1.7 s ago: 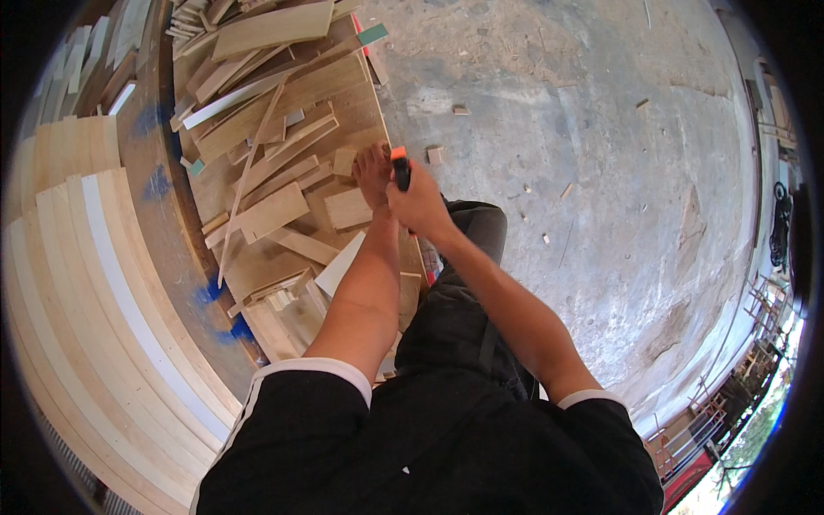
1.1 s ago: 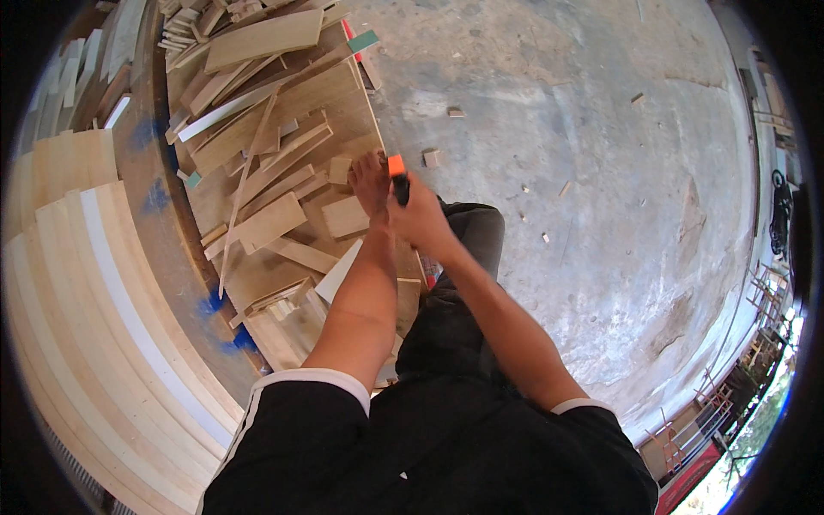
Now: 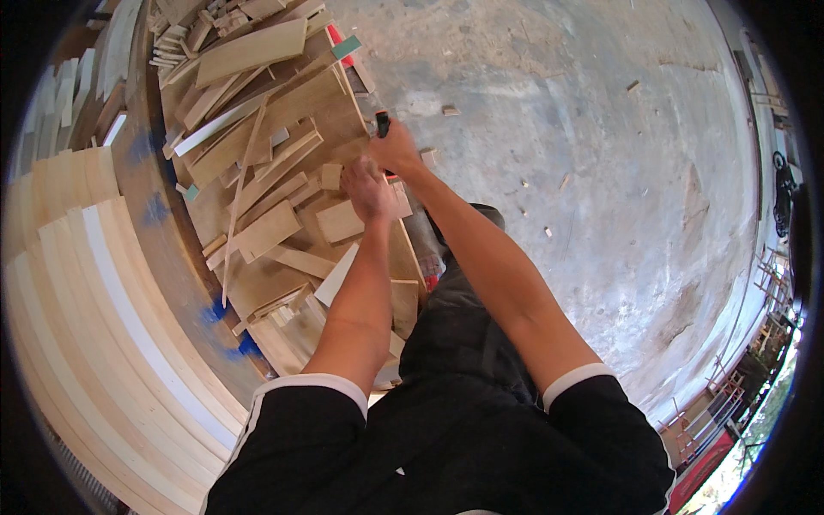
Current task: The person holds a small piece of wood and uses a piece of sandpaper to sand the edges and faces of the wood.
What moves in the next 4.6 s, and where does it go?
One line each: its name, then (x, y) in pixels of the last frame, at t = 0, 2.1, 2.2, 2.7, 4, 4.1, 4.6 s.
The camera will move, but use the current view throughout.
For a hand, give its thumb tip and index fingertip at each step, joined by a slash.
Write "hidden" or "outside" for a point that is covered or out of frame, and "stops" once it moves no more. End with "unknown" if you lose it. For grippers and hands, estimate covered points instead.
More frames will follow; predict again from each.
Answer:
hand saw with orange and black handle: (382, 125) (403, 234) (396, 233) (385, 192) (384, 153) (387, 162) (422, 167)
small rectangular plywood board: (360, 214) (359, 211) (358, 212) (356, 213) (358, 208) (359, 208) (378, 209)
left hand: (378, 169)/(367, 156) (372, 159)/(367, 152) (371, 159)/(367, 152) (373, 162)/(369, 154) (370, 154)/(361, 150) (369, 156)/(361, 150) (400, 179)/(393, 172)
right hand: (378, 129)/(379, 130) (398, 307)/(407, 281) (392, 302)/(402, 279) (378, 230)/(388, 217) (376, 169)/(379, 174) (380, 178)/(383, 178) (426, 215)/(431, 213)

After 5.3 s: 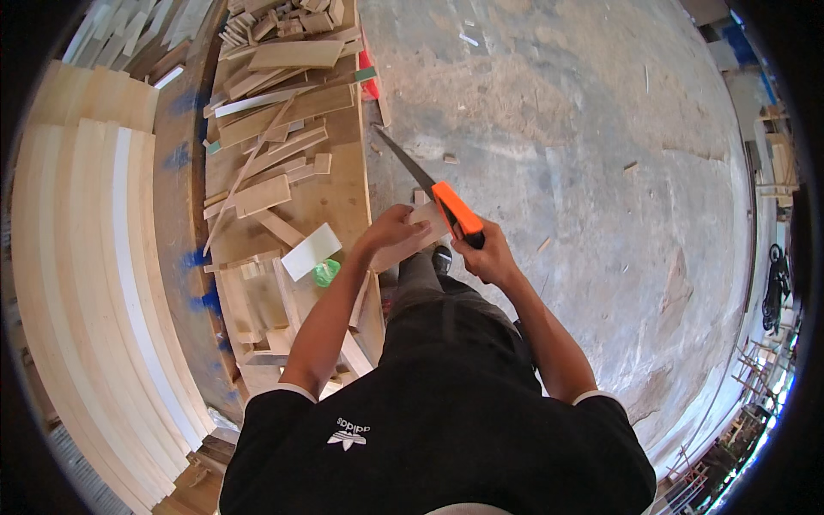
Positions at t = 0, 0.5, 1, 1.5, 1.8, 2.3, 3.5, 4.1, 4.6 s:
hand saw with orange and black handle: (436, 191) (456, 193) (455, 215) (507, 184) (487, 202) (419, 202) (411, 197) (383, 229) (378, 238)
small rectangular plywood board: (409, 237) (429, 233) (419, 247) (417, 228) (407, 226) (372, 216) (352, 206) stops
left hand: (426, 230)/(416, 218) (444, 226)/(437, 220) (439, 238)/(431, 236) (430, 227)/(421, 213) (425, 222)/(411, 197) (387, 215)/(382, 197) (371, 179)/(365, 184) stops
right hand: (453, 242)/(458, 239) (474, 251)/(475, 242) (470, 279)/(475, 275) (502, 245)/(508, 243) (482, 238)/(481, 229) (410, 210)/(420, 220) (411, 245)/(418, 234) (378, 288)/(382, 279) (369, 301)/(376, 292)

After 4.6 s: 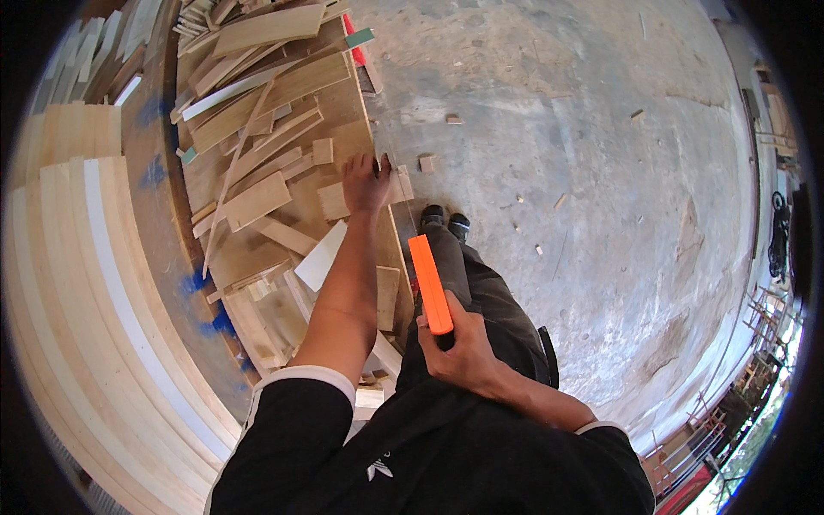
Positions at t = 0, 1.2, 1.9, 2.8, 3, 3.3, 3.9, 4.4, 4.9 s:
hand saw with orange and black handle: (418, 245) (408, 222) (394, 215) (439, 184) (432, 181) (405, 153) (388, 145) (397, 147) (415, 150)
right hand: (419, 325)/(427, 313) (403, 290)/(411, 268) (389, 279)/(399, 256) (432, 209)/(435, 203) (434, 203)/(438, 196) (397, 166)/(400, 158) (381, 165)/(383, 161) (384, 159)/(385, 158) (404, 162)/(407, 161)

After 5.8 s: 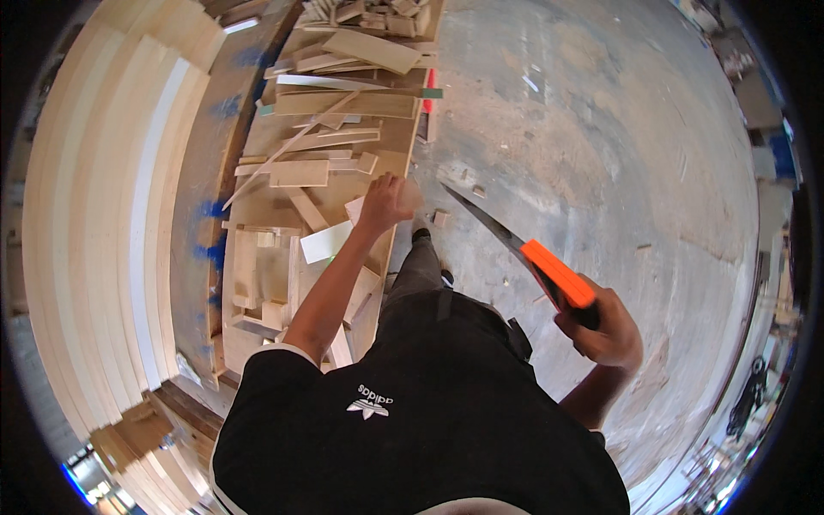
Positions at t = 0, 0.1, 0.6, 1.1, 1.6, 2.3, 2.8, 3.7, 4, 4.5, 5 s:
hand saw with orange and black handle: (524, 251) (527, 232) (370, 91) (330, 121) (333, 143) (333, 132) stops
small rectangular plywood board: (384, 203) (367, 211) (333, 199) (344, 220) (393, 235) (337, 298) (326, 296) (263, 225) (256, 210) (269, 222) (271, 222)
left hand: (405, 215)/(399, 184) (397, 215)/(389, 187) (357, 187)/(331, 171) (346, 194)/(299, 203) (373, 220)/(342, 232) (320, 274)/(296, 276) (314, 280)/(288, 282) (241, 240)/(254, 228) (264, 237)/(271, 233) (281, 236)/(285, 239) (287, 236)/(289, 241)
right hand: (558, 321)/(563, 304) (587, 313)/(590, 296) (481, 110)/(488, 98) (385, 99)/(388, 97) (402, 155)/(402, 160) (280, 384)/(306, 412) (279, 454)/(309, 472) (263, 215)/(254, 203) (265, 210)/(255, 201) (273, 215)/(268, 208) (275, 217)/(270, 208)

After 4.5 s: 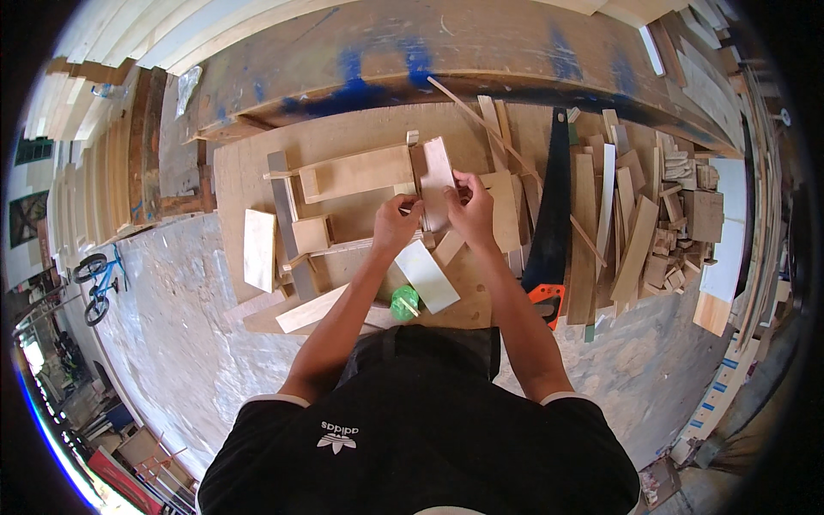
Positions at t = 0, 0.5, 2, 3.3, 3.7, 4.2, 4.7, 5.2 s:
small rectangular plywood board: (436, 183) (436, 183) (421, 181) (415, 182) (417, 179) (429, 184) (422, 183) (422, 180)
left hand: (421, 203)/(418, 202) (423, 211)/(416, 208) (426, 209)/(427, 209) (405, 209)/(404, 208) (443, 206)/(440, 194) (587, 443)/(563, 437) (521, 328)/(536, 339) (455, 260)/(507, 299)
right hand: (447, 189)/(454, 175) (445, 189)/(454, 176) (421, 194)/(432, 184) (409, 194)/(419, 185) (410, 192)/(420, 183) (430, 190)/(438, 184) (423, 190)/(432, 183) (417, 190)/(428, 182)

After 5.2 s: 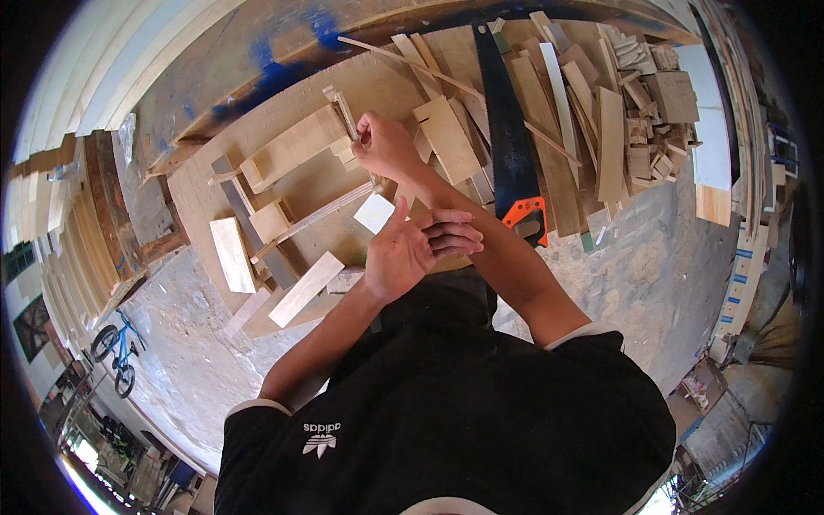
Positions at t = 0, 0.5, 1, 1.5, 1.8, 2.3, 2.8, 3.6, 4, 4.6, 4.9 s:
small rectangular plywood board: (357, 134) (354, 131) (351, 132) (358, 133) (361, 131) (361, 134) (363, 134) (354, 135) (393, 148) (378, 280) (394, 279)
left hand: (397, 194)/(469, 219) (380, 186)/(374, 166) (315, 164)/(323, 164) (357, 171)/(352, 162) (379, 172)/(366, 156) (378, 171)/(366, 155) (379, 169)/(371, 155) (372, 165)/(364, 154) (369, 181)/(356, 163) (370, 282)/(377, 275) (350, 280)/(335, 263)
right hand: (355, 145)/(364, 133) (355, 143)/(364, 133) (351, 146)/(360, 136) (356, 146)/(368, 137) (364, 142)/(375, 146) (357, 147)/(373, 141) (360, 147)/(374, 138) (356, 143)/(363, 136) (412, 167)/(416, 153) (406, 292)/(406, 273) (423, 287)/(422, 270)

